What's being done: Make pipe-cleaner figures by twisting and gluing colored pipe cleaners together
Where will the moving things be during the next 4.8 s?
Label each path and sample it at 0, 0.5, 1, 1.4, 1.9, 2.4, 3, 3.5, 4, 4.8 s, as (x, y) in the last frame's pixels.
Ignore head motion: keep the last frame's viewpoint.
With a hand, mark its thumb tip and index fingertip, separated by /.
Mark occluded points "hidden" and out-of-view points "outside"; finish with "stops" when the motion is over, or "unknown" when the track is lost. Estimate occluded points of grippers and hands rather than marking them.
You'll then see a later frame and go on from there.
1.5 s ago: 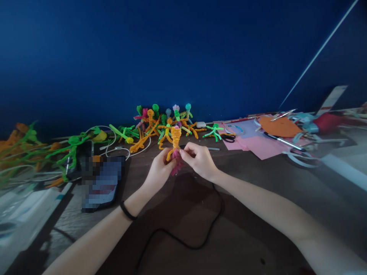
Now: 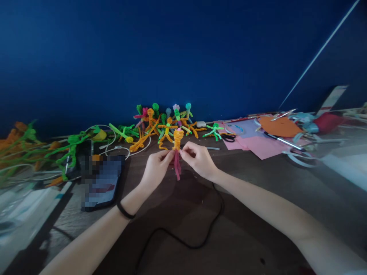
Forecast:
left hand: (177, 152)/(179, 158) (176, 153)/(175, 166) (174, 153)/(175, 166) (175, 154)/(175, 164) (176, 155)/(176, 164) (176, 154)/(175, 164) (177, 154)/(176, 164) (176, 154)/(175, 163) (177, 154)/(177, 161) (179, 155)/(178, 155)
right hand: (181, 152)/(185, 157) (180, 151)/(176, 149) (180, 153)/(173, 150) (180, 154)/(172, 152) (180, 155)/(173, 154) (180, 155)/(174, 156) (180, 155)/(173, 156) (179, 153)/(174, 155) (180, 153)/(178, 157) (179, 150)/(172, 149)

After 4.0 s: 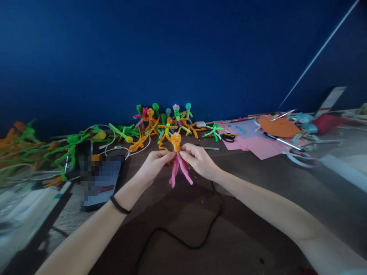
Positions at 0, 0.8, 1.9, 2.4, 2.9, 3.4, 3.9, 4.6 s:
orange and pink pipe-cleaner figure: (177, 155) (176, 150) (180, 150) (180, 149) (181, 150) (176, 147) stops
right hand: (180, 153)/(178, 157) (179, 150)/(172, 149) (181, 142)/(185, 147) (180, 142)/(185, 148) (182, 141)/(186, 148) (179, 145)/(180, 149) (175, 157)/(179, 132) (179, 160)/(179, 135)

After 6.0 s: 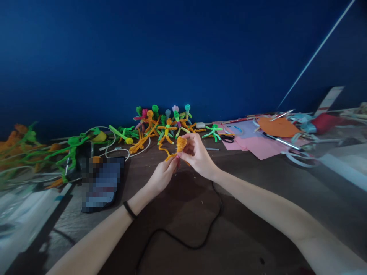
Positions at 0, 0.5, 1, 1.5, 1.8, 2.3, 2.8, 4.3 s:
right hand: (178, 155)/(184, 140) (179, 151)/(184, 140) (178, 151)/(186, 140) (177, 151)/(186, 140) (177, 151)/(186, 139) (183, 144)/(185, 140) (175, 156)/(178, 156) (173, 156)/(174, 153)

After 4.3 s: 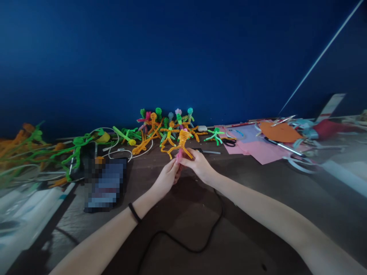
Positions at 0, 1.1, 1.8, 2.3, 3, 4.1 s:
orange and pink pipe-cleaner figure: (181, 149) (151, 144) (156, 150) (167, 153) (169, 155) (185, 173)
long twisted orange pipe cleaner: hidden hidden (166, 162) (178, 157) (181, 162) (212, 166)
left hand: (183, 159)/(181, 167) (156, 154)/(161, 165) (162, 159)/(162, 161) (169, 157)/(170, 162) (168, 156)/(169, 159) (186, 171)/(183, 175)
right hand: (177, 159)/(178, 155) (153, 144)/(148, 147) (174, 163)/(170, 161) (173, 159)/(171, 154) (177, 160)/(173, 157) (189, 170)/(186, 170)

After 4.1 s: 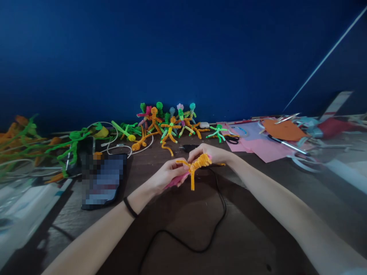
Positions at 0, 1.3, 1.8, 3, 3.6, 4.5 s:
orange and pink pipe-cleaner figure: (190, 170) (186, 182) (173, 152) (168, 146) (178, 150) (183, 158)
long twisted orange pipe cleaner: (218, 163) (209, 151) (213, 150) (199, 156) (209, 159) (174, 143)
left hand: (191, 168)/(188, 173) (185, 174)/(182, 181) (173, 154)/(172, 156) (172, 147)/(169, 147) (180, 153)/(176, 152) (185, 160)/(183, 164)
right hand: (193, 167)/(189, 167) (183, 167)/(183, 174) (180, 160)/(181, 162) (186, 154)/(186, 151) (187, 153)/(189, 154) (193, 155)/(187, 151)

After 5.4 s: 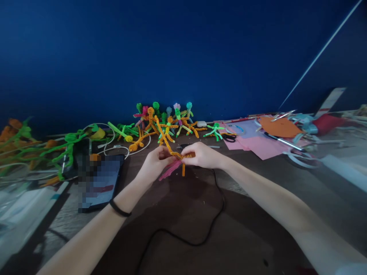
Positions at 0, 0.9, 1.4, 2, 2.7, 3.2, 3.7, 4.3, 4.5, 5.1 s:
orange and pink pipe-cleaner figure: (180, 160) (181, 158) (180, 150) (184, 144) (182, 148) (180, 151) (179, 153) (178, 163) (177, 166) (178, 161)
long twisted orange pipe cleaner: (165, 139) (171, 134) (198, 188) (168, 176) (159, 175) hidden hidden (169, 157) (152, 168) (170, 150)
left hand: (178, 158)/(173, 155) (178, 158)/(178, 160) (184, 163)/(186, 164) (183, 159)/(178, 157) (180, 156)/(179, 154) (179, 155)/(177, 153) (182, 157)/(178, 157) (173, 161)/(170, 166) (173, 158)/(170, 163) (173, 157)/(173, 158)
right hand: (183, 162)/(182, 164) (181, 160)/(183, 164) (182, 151)/(188, 156) (188, 143)/(193, 148) (184, 149)/(188, 153) (185, 151)/(190, 155) (182, 152)/(186, 157) (181, 164)/(184, 168) (181, 167)/(184, 170) (182, 159)/(185, 163)

